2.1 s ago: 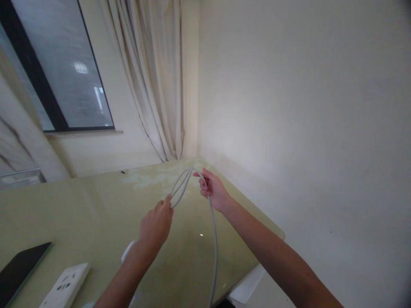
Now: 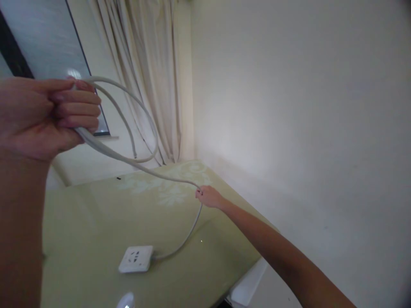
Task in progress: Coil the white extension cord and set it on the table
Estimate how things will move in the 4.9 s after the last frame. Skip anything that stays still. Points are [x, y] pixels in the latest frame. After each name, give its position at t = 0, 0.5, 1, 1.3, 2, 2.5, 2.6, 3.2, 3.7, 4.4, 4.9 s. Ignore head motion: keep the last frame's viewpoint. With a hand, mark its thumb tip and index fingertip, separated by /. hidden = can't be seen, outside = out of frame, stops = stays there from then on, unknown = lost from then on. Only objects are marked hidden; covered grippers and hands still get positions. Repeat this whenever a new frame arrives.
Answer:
white extension cord: [143, 169] [160, 218] [171, 199] [175, 193] [155, 179] [154, 176] [153, 176] [158, 210] [164, 214] [196, 196] [205, 197]
right hand: [194, 194]/[196, 198] [182, 173]/[180, 170] [168, 147]/[167, 141] [166, 148]/[166, 148] [149, 138]/[150, 145] [167, 113]/[177, 132] [167, 111]/[178, 131] [131, 153]/[152, 156] [142, 156]/[166, 156] [193, 161]/[198, 166] [206, 176]/[206, 174]

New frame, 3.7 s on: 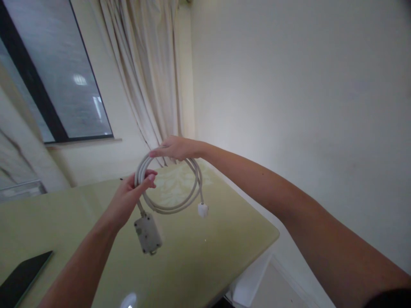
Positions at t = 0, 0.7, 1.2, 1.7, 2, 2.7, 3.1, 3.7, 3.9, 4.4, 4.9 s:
white extension cord: [166, 210] [197, 196] [206, 197] [205, 194] [205, 194] [205, 194] [205, 194] [205, 194] [205, 194] [207, 196] [204, 198]
left hand: [157, 177]/[155, 181] [186, 200]/[175, 191] [189, 203]/[183, 198] unknown
right hand: [145, 157]/[167, 156] [195, 162]/[199, 167] [207, 176]/[207, 175] [167, 211]/[166, 204] [162, 237]/[158, 221] [166, 228]/[162, 231] [165, 228]/[164, 233] [166, 227]/[166, 232] [169, 220]/[167, 218] [214, 184]/[218, 181] [213, 178]/[216, 180]

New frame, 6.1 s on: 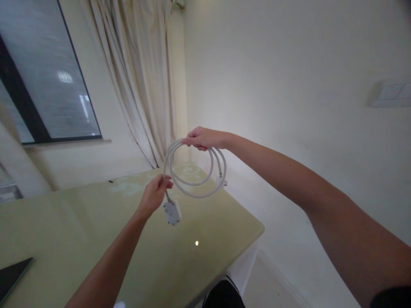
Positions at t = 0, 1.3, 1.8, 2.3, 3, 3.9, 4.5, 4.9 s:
white extension cord: [193, 183] [184, 156] [187, 158] [181, 168] [178, 186] [180, 203] [168, 209] [163, 238]
left hand: [171, 178]/[170, 181] [161, 205]/[143, 219] [157, 219]/[153, 226] [136, 221]/[134, 223] [159, 204]/[154, 195] [148, 206]/[141, 218] [156, 215]/[147, 204] [147, 221]/[148, 223]
right hand: [179, 143]/[192, 146] [207, 110]/[210, 115] [217, 108]/[221, 112] [204, 125]/[207, 127] [184, 153]/[193, 152] [244, 122]/[243, 129] [214, 131]/[216, 133] [201, 140]/[209, 138]

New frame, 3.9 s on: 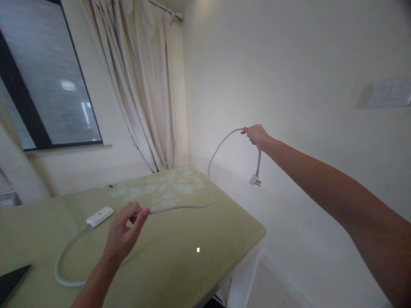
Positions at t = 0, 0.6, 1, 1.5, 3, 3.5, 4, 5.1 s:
white extension cord: [180, 207] [168, 213] [163, 243] [163, 217] [199, 207] [170, 205] [170, 205] [159, 208]
left hand: [147, 210]/[140, 223] [156, 220]/[147, 209] [147, 227]/[148, 228] [182, 239]/[177, 251] unknown
right hand: [241, 126]/[241, 132] [213, 135]/[215, 136] [200, 144]/[207, 142] [201, 155]/[197, 151] [250, 127]/[250, 121] [201, 133]/[198, 136] [187, 183]/[182, 182] [166, 212]/[169, 209]

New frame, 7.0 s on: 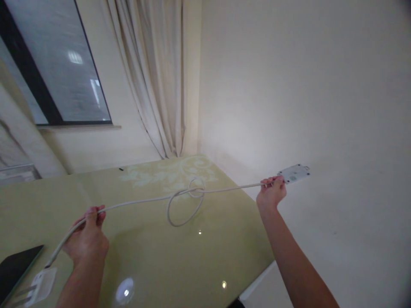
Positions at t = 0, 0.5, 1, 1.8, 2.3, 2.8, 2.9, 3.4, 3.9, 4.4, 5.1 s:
white extension cord: [183, 194] [186, 214] [168, 212] [168, 230] [165, 230] [159, 233] [157, 237] [160, 235] [158, 234] [183, 199] [179, 225]
left hand: [97, 204]/[94, 216] [129, 197]/[131, 192] unknown
right hand: [281, 174]/[274, 179] [215, 173]/[211, 179] [170, 207]/[168, 216] [173, 206]/[177, 195] [179, 208]/[167, 206] [178, 212]/[173, 216] [173, 223]/[169, 215] [175, 223]/[171, 218] [180, 220]/[177, 215] [251, 175]/[247, 177] [202, 180]/[194, 195]

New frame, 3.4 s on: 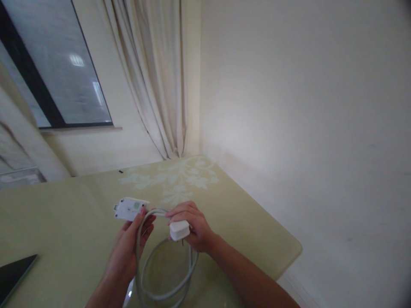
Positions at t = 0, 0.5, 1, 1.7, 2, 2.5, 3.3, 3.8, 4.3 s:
white extension cord: [157, 244] [153, 247] [182, 203] [179, 232] [180, 238] [181, 221] [184, 230] stops
right hand: [172, 232]/[169, 227] [178, 230]/[174, 224] [256, 177]/[252, 179] [202, 183]/[195, 198] [202, 185]/[201, 190] [230, 173]/[225, 173] unknown

